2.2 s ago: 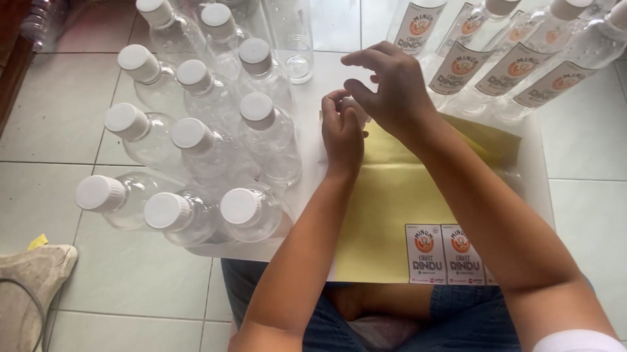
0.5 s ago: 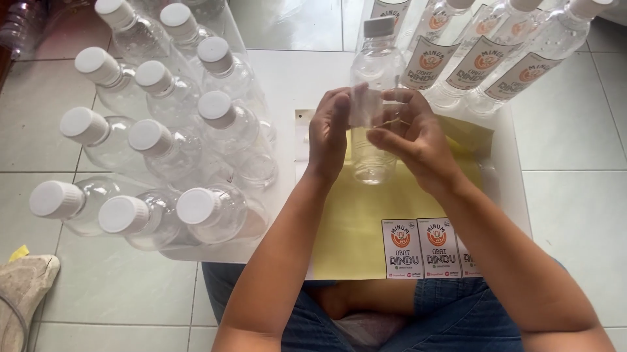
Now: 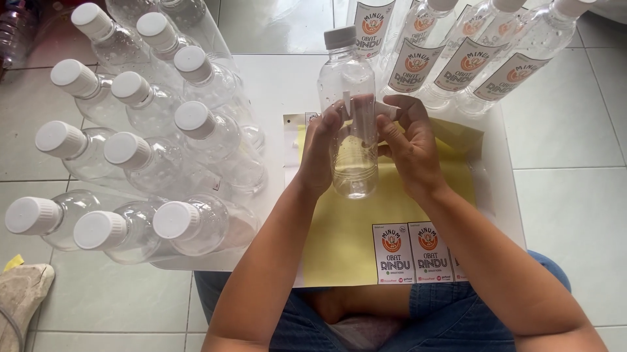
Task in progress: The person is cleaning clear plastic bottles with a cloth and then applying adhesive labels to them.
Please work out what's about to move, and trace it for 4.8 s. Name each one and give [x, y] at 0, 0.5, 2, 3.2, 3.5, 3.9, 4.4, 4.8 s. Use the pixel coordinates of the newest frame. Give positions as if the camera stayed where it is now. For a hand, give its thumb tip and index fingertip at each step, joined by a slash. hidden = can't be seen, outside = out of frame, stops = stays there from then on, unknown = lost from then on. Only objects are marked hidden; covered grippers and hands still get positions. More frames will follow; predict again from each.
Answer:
clear plastic bottle with white cap: [350, 115] [350, 118] [328, 117] [344, 121] [334, 114] [352, 123] [344, 116] [351, 119]
small white cloth: [375, 112] [387, 116] [349, 163] [366, 144] [346, 169] [364, 154] stops
left hand: [335, 114]/[369, 95] [343, 117]/[367, 99] [308, 104]/[336, 104] [338, 111]/[347, 101] [308, 105]/[329, 93] [335, 114]/[351, 102] [336, 111]/[338, 89] [337, 119]/[347, 91]
right hand: [385, 115]/[385, 102] [374, 120]/[388, 121] [347, 157]/[333, 160] [361, 139]/[351, 138] [351, 157]/[331, 167] [366, 142]/[348, 145] [363, 142]/[351, 144] [360, 145]/[354, 146]

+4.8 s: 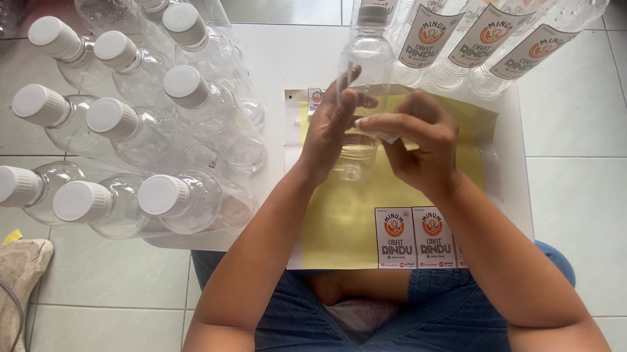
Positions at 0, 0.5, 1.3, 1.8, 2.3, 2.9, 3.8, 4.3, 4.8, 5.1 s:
clear plastic bottle with white cap: [362, 96] [356, 89] [380, 103] [347, 82] [381, 101] [345, 81] [343, 76] [387, 97] [348, 80] [367, 87]
small white cloth: [379, 132] [382, 128] [422, 97] [366, 152] [408, 105] [365, 146] [359, 155] [422, 97] [362, 155] [378, 136]
left hand: [348, 95]/[360, 66] [352, 97]/[342, 56] [380, 118]/[374, 69] [336, 89]/[332, 54] [381, 121]/[372, 69] [333, 89]/[330, 54] [334, 86]/[328, 49] [388, 124]/[375, 69] [336, 90]/[335, 54] [360, 101]/[361, 64]
right hand: [371, 126]/[365, 126] [371, 125]/[368, 121] [403, 93]/[405, 83] [362, 147]/[349, 146] [395, 103]/[398, 93] [360, 141]/[349, 144] [359, 146]/[348, 149] [406, 91]/[412, 80] [359, 149]/[349, 147] [371, 129]/[365, 126]

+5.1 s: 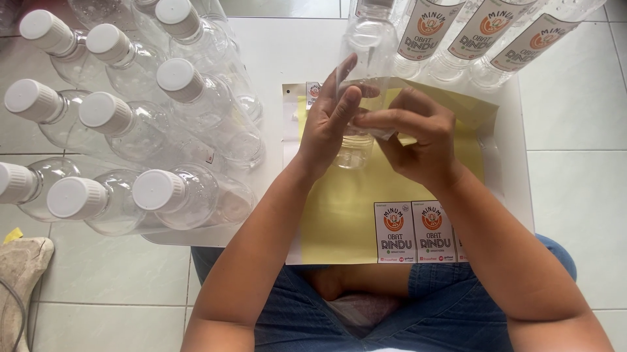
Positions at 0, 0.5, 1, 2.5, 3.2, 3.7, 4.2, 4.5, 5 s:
clear plastic bottle with white cap: [363, 80] [361, 78] [368, 86] [348, 74] [370, 84] [368, 85] [366, 84] [365, 84] [366, 90]
small white cloth: [375, 130] [385, 116] [386, 120] [360, 147] [409, 92] [388, 111] [397, 110] [389, 115] [404, 102]
left hand: [356, 94]/[357, 57] [349, 89]/[341, 49] [358, 97]/[362, 61] [333, 87]/[339, 51] [369, 106]/[366, 60] [364, 101]/[367, 62] [354, 97]/[370, 64] [346, 95]/[363, 60] [353, 99]/[371, 66]
right hand: [368, 123]/[361, 120] [375, 117]/[373, 110] [372, 117]/[370, 112] [355, 144]/[344, 142] [394, 96]/[396, 82] [378, 108]/[377, 103] [383, 111]/[390, 100] [381, 111]/[389, 103] [397, 104]/[407, 99]

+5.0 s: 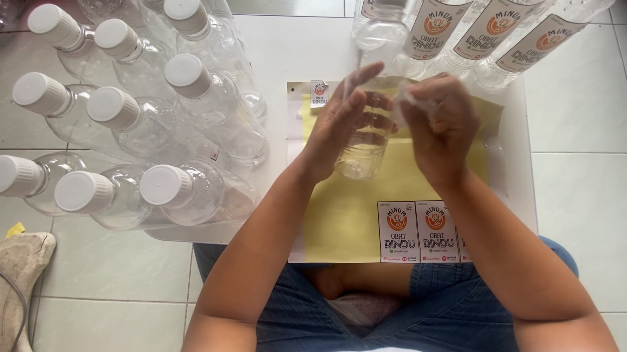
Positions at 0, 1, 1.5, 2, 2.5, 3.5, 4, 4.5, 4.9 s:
clear plastic bottle with white cap: [373, 90] [389, 90] [397, 87] [402, 93] [377, 87] [314, 67] [323, 68] [366, 85] [383, 92]
small white cloth: [411, 103] [439, 84] [444, 86] [441, 89] [396, 84] [353, 121] [356, 128] [399, 95] [390, 107]
left hand: [361, 98]/[378, 66] [395, 127]/[373, 62] [404, 133]/[374, 65] [406, 138]/[385, 69] [374, 110]/[372, 60] [324, 79]/[298, 41] [326, 80]/[308, 40] [352, 95]/[365, 54] [374, 99]/[382, 68]
right hand: [404, 104]/[415, 99] [431, 78]/[431, 63] [438, 79]/[432, 68] [443, 79]/[433, 77] [404, 96]/[402, 76] [361, 128]/[349, 133] [360, 132]/[349, 141] [391, 101]/[389, 86] [380, 102]/[389, 97]

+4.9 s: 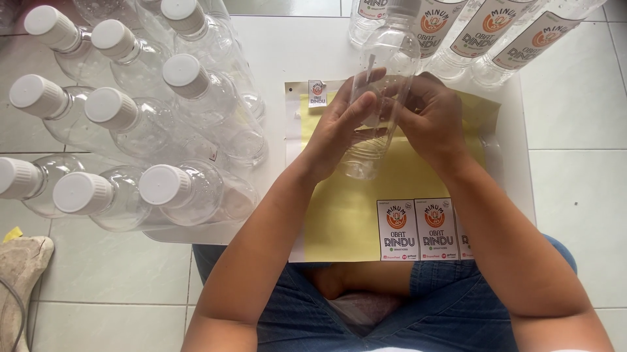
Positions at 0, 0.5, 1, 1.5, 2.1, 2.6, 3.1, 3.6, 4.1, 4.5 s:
clear plastic bottle with white cap: [380, 90] [376, 97] [375, 95] [379, 97] [391, 117] stops
small white cloth: [388, 106] [369, 115] [362, 120] [363, 124] [371, 139] stops
left hand: [371, 97]/[379, 66] [376, 92]/[372, 72] [373, 90]/[374, 73] [367, 101]/[384, 81] [385, 115]/[399, 101] [386, 117]/[400, 101] [384, 116]/[398, 102] stops
right hand: [377, 101]/[386, 95] [384, 122]/[386, 120] [383, 181]/[380, 172] [389, 212]/[375, 195] [383, 208]/[380, 197] [382, 202]/[384, 200] [385, 200]/[387, 202] [390, 212]/[380, 195] [389, 200]/[387, 201] [392, 199]/[389, 204]

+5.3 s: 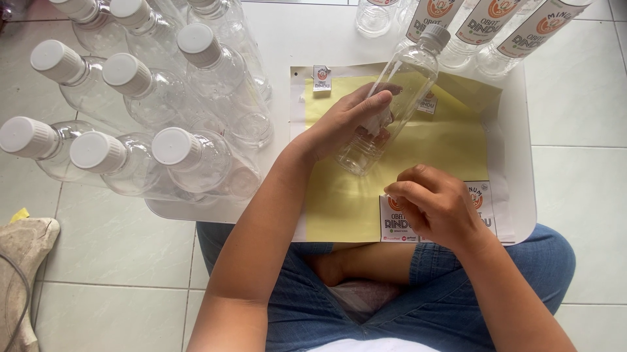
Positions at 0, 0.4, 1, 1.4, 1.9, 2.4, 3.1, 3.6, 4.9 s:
right hand: [397, 189]/[391, 196] [395, 191]/[388, 200] [402, 206]/[390, 205] [404, 203]/[392, 204] [400, 208]/[395, 214] [401, 214]/[394, 213] [408, 222]/[396, 209] [410, 225]/[402, 205] [419, 219]/[417, 186]

